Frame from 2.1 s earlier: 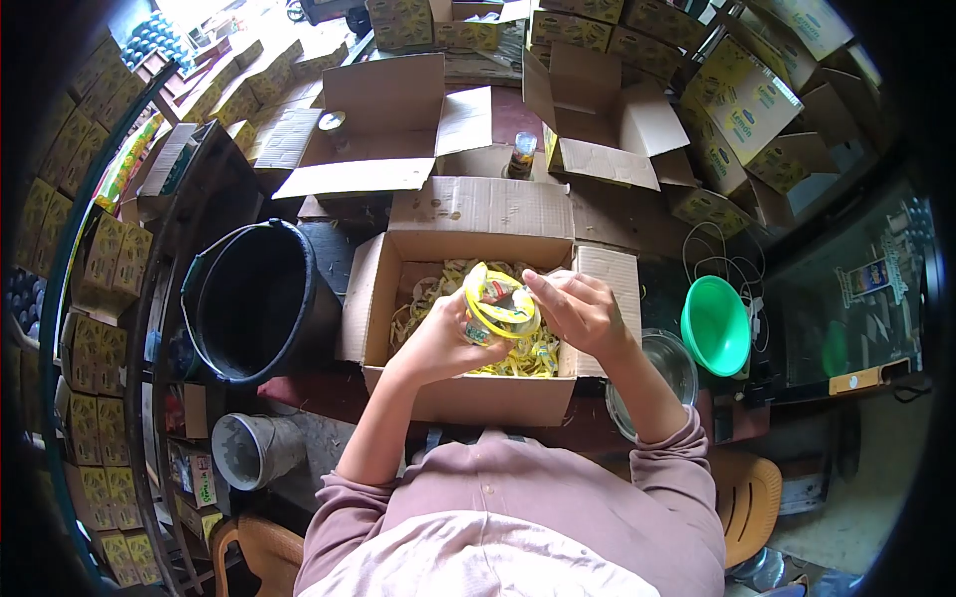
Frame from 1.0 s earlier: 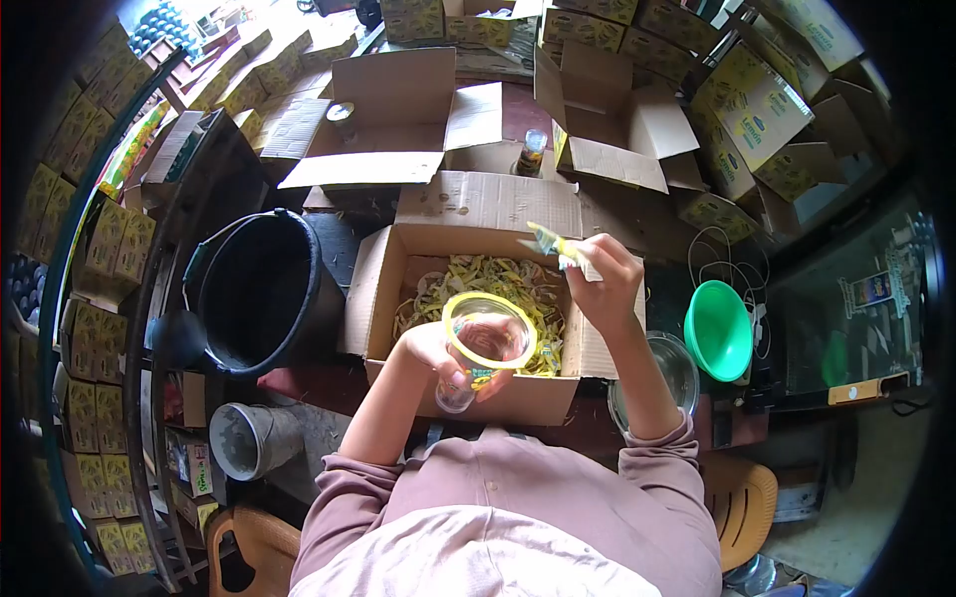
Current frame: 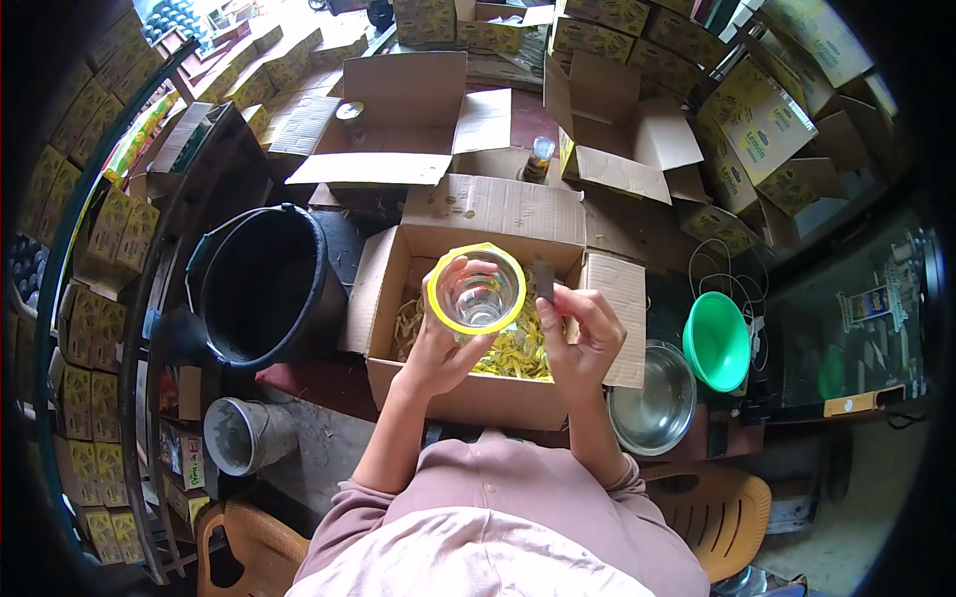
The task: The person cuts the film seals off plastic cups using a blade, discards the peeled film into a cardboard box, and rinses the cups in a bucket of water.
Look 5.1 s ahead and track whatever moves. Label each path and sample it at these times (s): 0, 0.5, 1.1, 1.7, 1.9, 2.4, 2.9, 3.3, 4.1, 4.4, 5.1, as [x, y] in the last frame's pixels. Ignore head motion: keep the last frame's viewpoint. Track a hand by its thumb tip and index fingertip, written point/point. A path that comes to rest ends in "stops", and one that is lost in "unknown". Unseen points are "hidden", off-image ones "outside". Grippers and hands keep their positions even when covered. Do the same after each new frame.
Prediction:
clear plastic cup with yellow rim: [476, 293] [471, 286] [487, 304] [450, 305] [447, 313] [450, 294] [458, 305] [449, 302] [455, 307] [459, 308] [455, 314]
small metal blade: [544, 279] [520, 287] [534, 262] [503, 281] [499, 281] [497, 258] [503, 262] [509, 273] [511, 283] [510, 285] [499, 280]
left hand: [495, 330]/[465, 259] [491, 317]/[470, 264] [499, 338]/[482, 275] [465, 349]/[450, 281] [459, 352]/[452, 293] [457, 339]/[459, 277] [459, 348]/[465, 273] [469, 348]/[453, 262] [465, 351]/[458, 274] [467, 349]/[461, 272] [468, 361]/[468, 281]
right hand: [543, 304]/[552, 290] [521, 307]/[529, 295] [534, 296]/[540, 279] [499, 315]/[505, 304] [495, 315]/[500, 299] [502, 293]/[505, 275] [508, 296]/[512, 279] [508, 301]/[514, 291] [511, 313]/[518, 304] [508, 309]/[514, 300] [504, 304]/[507, 290]

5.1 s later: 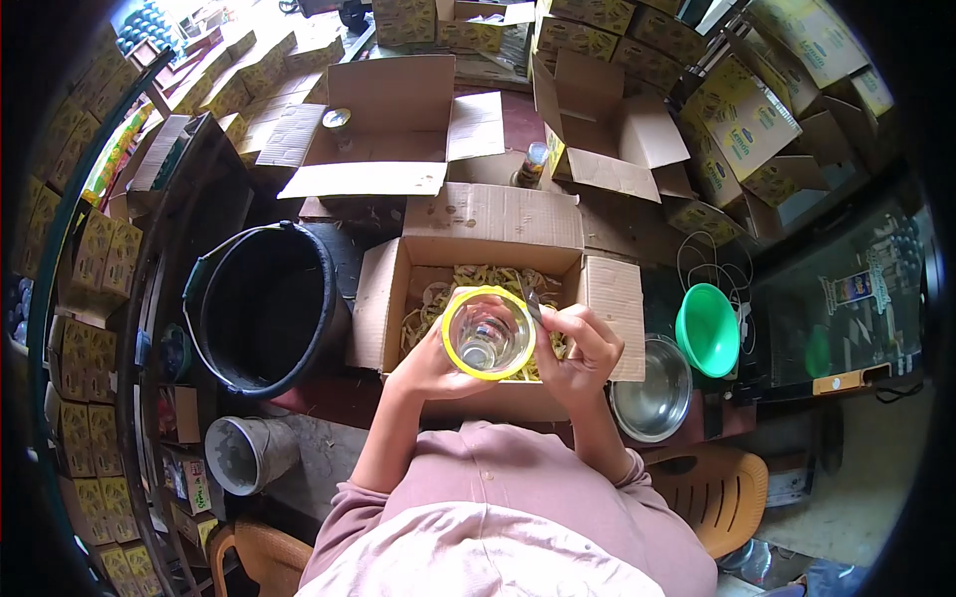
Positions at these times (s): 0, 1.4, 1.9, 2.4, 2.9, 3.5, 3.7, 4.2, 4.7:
clear plastic cup with yellow rim: [487, 334] [483, 306] [482, 306] [486, 306] [488, 309] [487, 310] [489, 314] [490, 322] [492, 322]
left hand: [502, 377]/[497, 301] [509, 340]/[469, 279] [504, 342]/[468, 278] [506, 341]/[464, 284] [505, 347]/[464, 287] [506, 351]/[481, 285] [503, 354]/[480, 288] [497, 359]/[485, 295] [496, 360]/[491, 297]

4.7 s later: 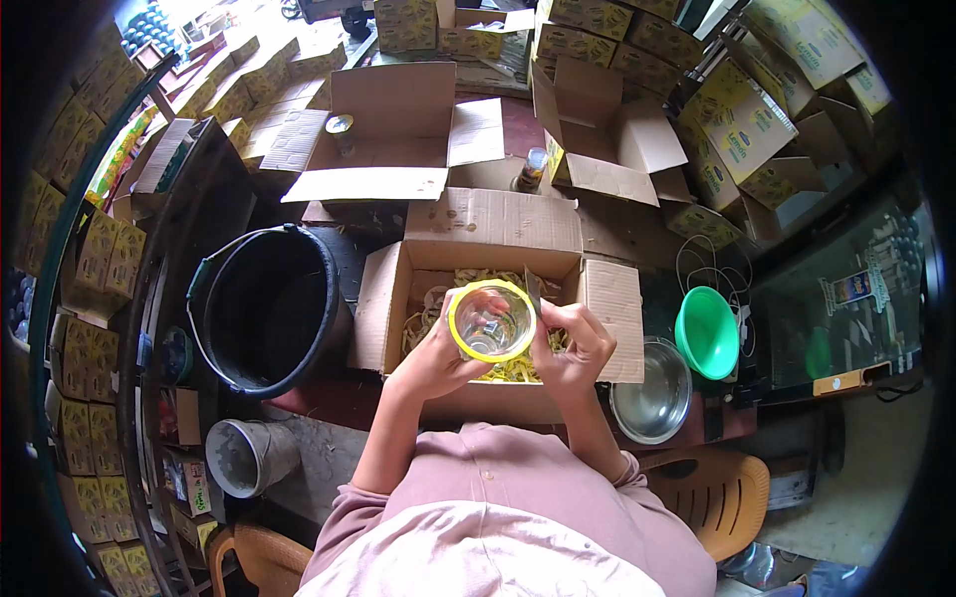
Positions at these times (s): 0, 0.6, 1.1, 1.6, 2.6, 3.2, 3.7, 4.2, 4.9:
small metal blade: [533, 290] [525, 291] [522, 288] [532, 296] [548, 312] [543, 297] [548, 296] [544, 300] [539, 301]
left hand: [495, 358]/[490, 296] [504, 357]/[479, 282] [506, 367]/[491, 291] [499, 347]/[487, 282] [522, 371]/[506, 303] [514, 368]/[505, 297] [517, 349]/[506, 288] [516, 347]/[503, 294] [512, 358]/[502, 297]
right hand: [535, 318]/[540, 307] [530, 317]/[534, 305] [532, 320]/[534, 298] [531, 320]/[540, 302] [545, 337]/[566, 314] [544, 323]/[566, 293] [549, 326]/[569, 303] [549, 326]/[563, 301] [537, 328]/[561, 305]

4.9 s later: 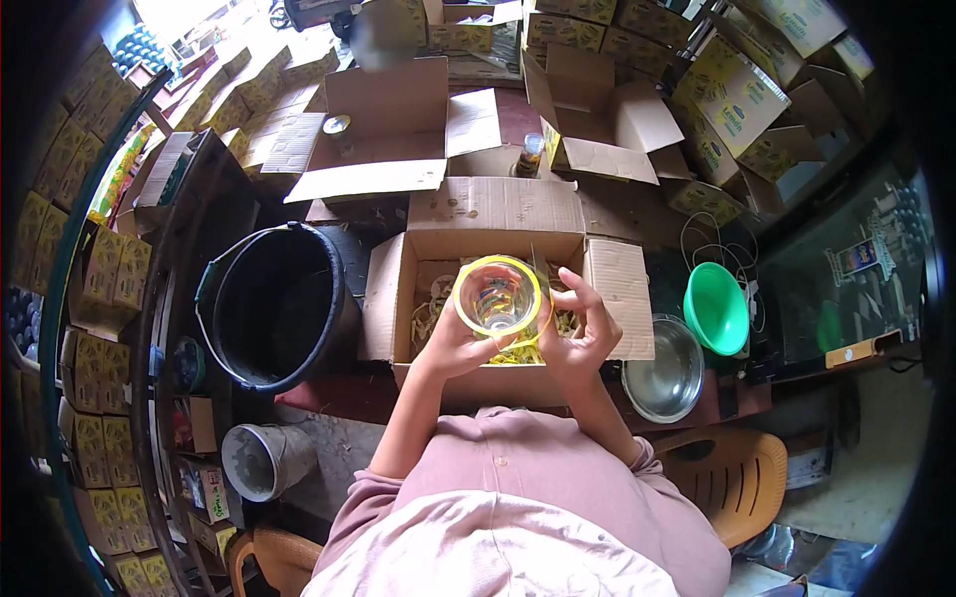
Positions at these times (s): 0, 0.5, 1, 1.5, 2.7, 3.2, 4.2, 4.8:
small metal blade: [541, 273] [539, 286] [541, 281] [541, 291] [550, 265] [547, 268] [542, 271] [557, 259]
right hand: [541, 301]/[562, 275] [544, 310]/[558, 280] [541, 305]/[560, 277] [540, 307]/[562, 283] [549, 286]/[569, 260] [547, 292]/[561, 268] [543, 295]/[562, 272] [556, 286]/[569, 268]

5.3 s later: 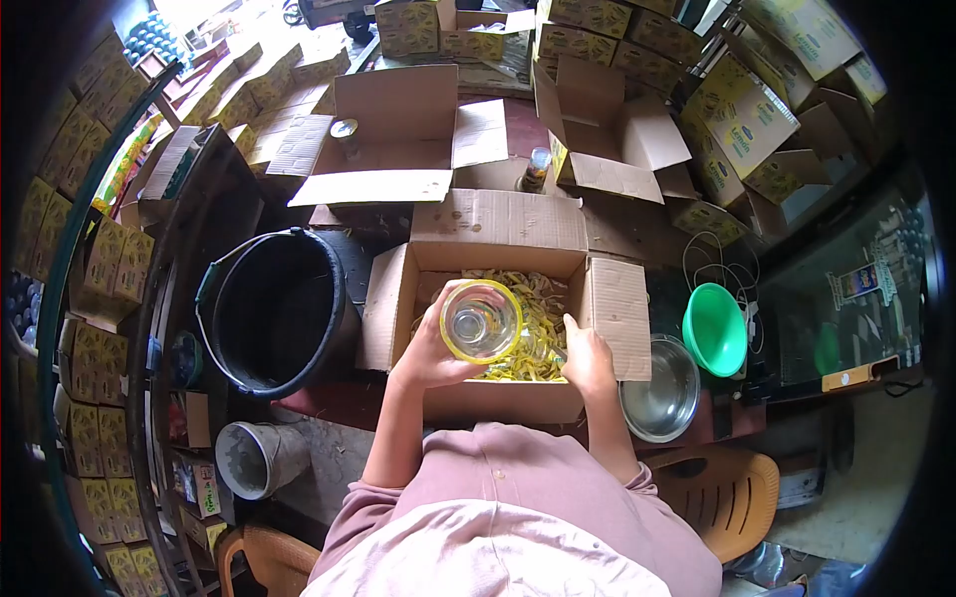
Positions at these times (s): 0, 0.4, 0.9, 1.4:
clear plastic cup with yellow rim: [480, 321] [476, 317] [414, 318] [263, 322]
small metal blade: [569, 310] [575, 323] [576, 325] [550, 350]
left hand: [494, 358]/[485, 290] [495, 353]/[479, 269] [445, 344]/[416, 289] [239, 326]/[246, 309]
right hand: [577, 360]/[570, 317] [596, 336]/[592, 300] [587, 344]/[597, 312] [557, 370]/[568, 344]

